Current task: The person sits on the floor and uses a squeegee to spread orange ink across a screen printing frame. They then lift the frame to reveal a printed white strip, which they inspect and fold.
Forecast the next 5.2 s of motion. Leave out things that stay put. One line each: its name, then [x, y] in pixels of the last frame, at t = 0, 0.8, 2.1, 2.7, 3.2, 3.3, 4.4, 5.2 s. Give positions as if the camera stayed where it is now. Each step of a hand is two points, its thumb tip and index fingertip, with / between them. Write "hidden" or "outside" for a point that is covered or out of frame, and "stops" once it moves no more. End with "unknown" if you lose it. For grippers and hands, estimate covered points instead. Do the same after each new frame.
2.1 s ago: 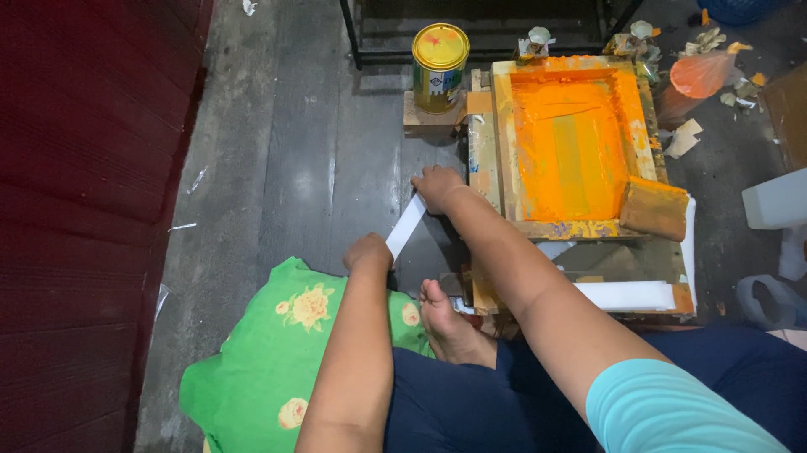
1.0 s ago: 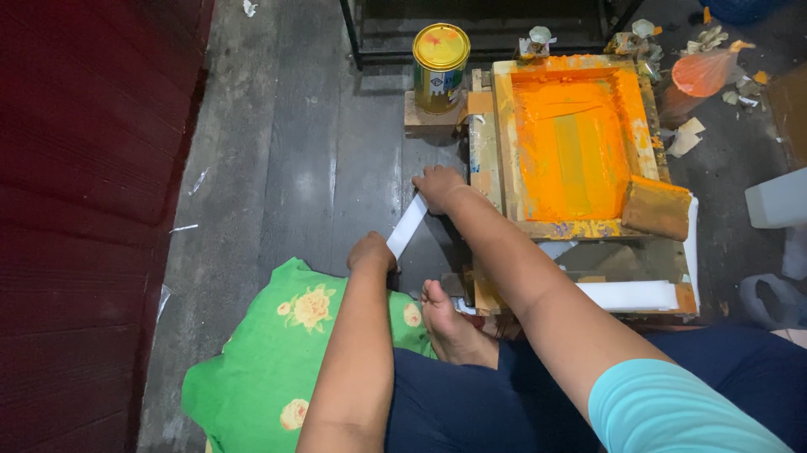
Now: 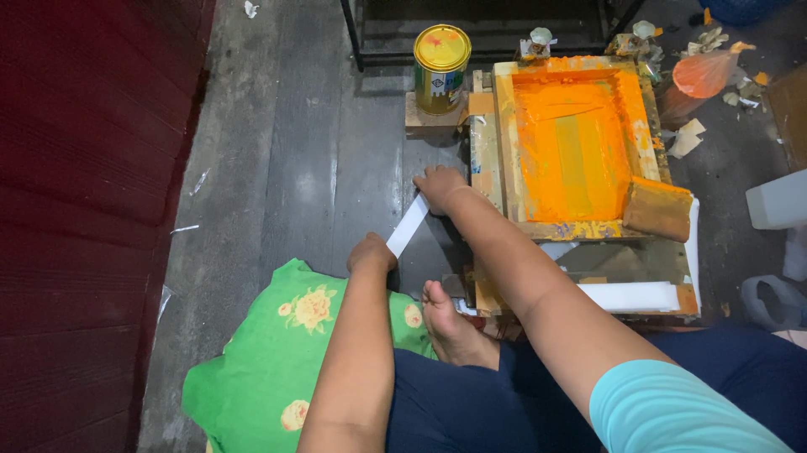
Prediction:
white fabric strip: [407, 225] [408, 225] [423, 228] stops
left hand: [386, 257]/[375, 248] [389, 254]/[374, 244] [574, 341]/[574, 277] [565, 320]/[567, 280] [565, 318]/[573, 285] [563, 319]/[572, 284] [564, 319]/[566, 291] [563, 319]/[566, 292]
right hand: [436, 199]/[419, 182] [435, 199]/[418, 181] [637, 298]/[628, 252] [614, 319]/[596, 274] [620, 313]/[606, 288] stops

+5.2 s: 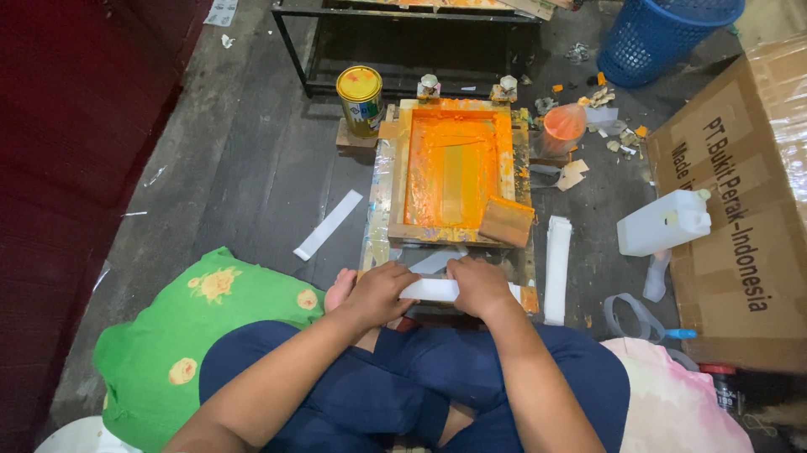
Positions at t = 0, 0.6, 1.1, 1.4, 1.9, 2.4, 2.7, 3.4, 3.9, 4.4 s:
white fabric strip: [432, 289] [432, 290] [432, 289] [432, 288] [433, 288] [432, 287] [432, 288] [431, 286] [436, 278] [448, 263]
left hand: [415, 301]/[419, 279] [416, 300]/[420, 279] [419, 305]/[420, 276] [420, 300]/[420, 276] [420, 299]/[421, 276] [419, 300]/[421, 275] [418, 301]/[420, 276] [423, 298]/[420, 273] [424, 292]/[422, 266] [408, 259]/[409, 238]
right hand: [461, 301]/[452, 280] [461, 301]/[452, 280] [459, 299]/[454, 284] [460, 300]/[454, 285] [462, 300]/[456, 286] [461, 300]/[453, 280] [460, 299]/[450, 276] [460, 300]/[452, 278] [455, 295]/[447, 272] [458, 279]/[455, 255]

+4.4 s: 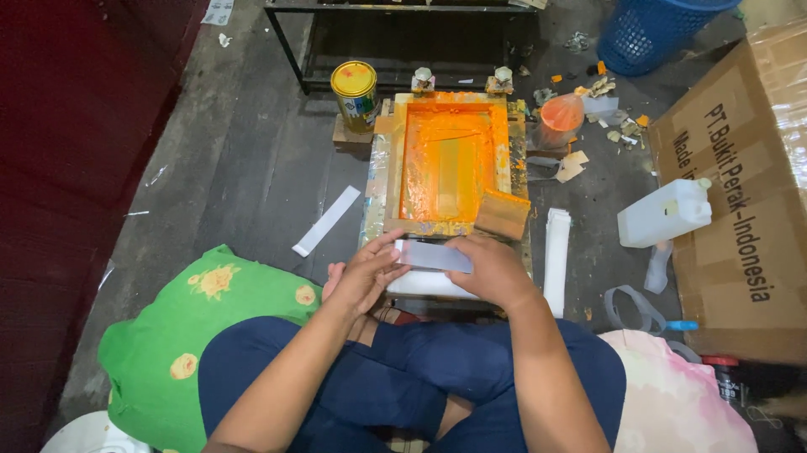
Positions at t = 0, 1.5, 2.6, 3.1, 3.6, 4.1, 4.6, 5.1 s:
white fabric strip: [439, 257] [438, 237] [466, 274] [461, 269] [454, 269] [437, 258] [414, 248] [402, 244]
left hand: [400, 253]/[402, 232] [376, 229]/[389, 222] [416, 265]/[419, 272] [408, 257]/[414, 263] [399, 249]/[403, 256] [381, 238]/[388, 242] [362, 225]/[369, 232] [351, 227]/[351, 236]
right hand: [449, 272]/[447, 249] [544, 242]/[472, 200] [415, 255]/[396, 236] [418, 252]/[400, 235] [419, 251]/[402, 232] [422, 250]/[405, 232] [428, 246]/[409, 228] [431, 243]/[411, 227]

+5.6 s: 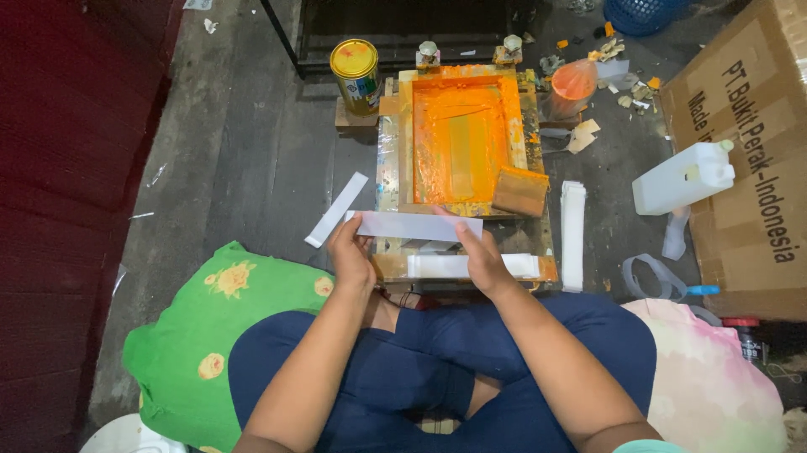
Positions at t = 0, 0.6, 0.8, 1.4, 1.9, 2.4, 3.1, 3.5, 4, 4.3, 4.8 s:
white fabric strip: [414, 226] [409, 223] [408, 223] [414, 219] [416, 217] [416, 216] [398, 223] [394, 239] [397, 248] [400, 247] [396, 241]
left hand: [360, 212]/[361, 217] [353, 210]/[354, 212] [354, 211]/[355, 211] [358, 209]/[360, 208] [359, 210]/[363, 210] [358, 209]/[366, 204] [391, 222]/[396, 194] [427, 239]/[435, 219] [444, 245]/[453, 233] [440, 238]/[449, 230] [426, 232]/[439, 232]
right hand: [459, 223]/[437, 208] [462, 221]/[442, 205] [458, 219]/[440, 213] [472, 220]/[472, 214] [478, 216]/[476, 208] [479, 214]/[477, 207] [462, 225]/[461, 218] [444, 240]/[443, 233] [430, 251]/[433, 249] [431, 250]/[434, 252] [448, 244]/[445, 243]

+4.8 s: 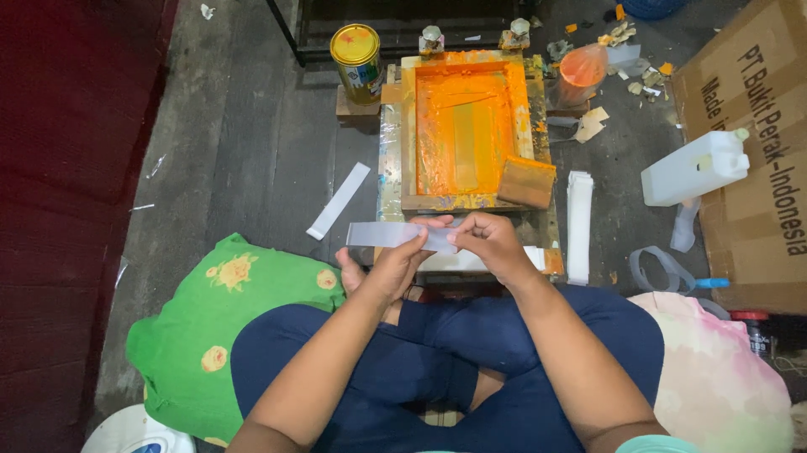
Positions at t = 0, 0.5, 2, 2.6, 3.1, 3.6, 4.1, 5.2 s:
white fabric strip: [398, 235] [404, 234] [451, 218] [451, 204] [451, 199] [442, 205] [444, 202] [452, 210]
left hand: [430, 226]/[443, 225] [422, 222]/[436, 216] [409, 229]/[416, 213] [388, 215]/[394, 205] [378, 211]/[377, 205] [379, 213]/[375, 214] [362, 221]/[377, 197] [388, 215]/[383, 190]
right hand: [452, 238]/[449, 237] [465, 226]/[465, 223] [512, 198]/[517, 201] [516, 195]/[519, 196] [503, 198]/[506, 193] [507, 200]/[511, 200] [515, 211]/[512, 198] [499, 206]/[498, 177]

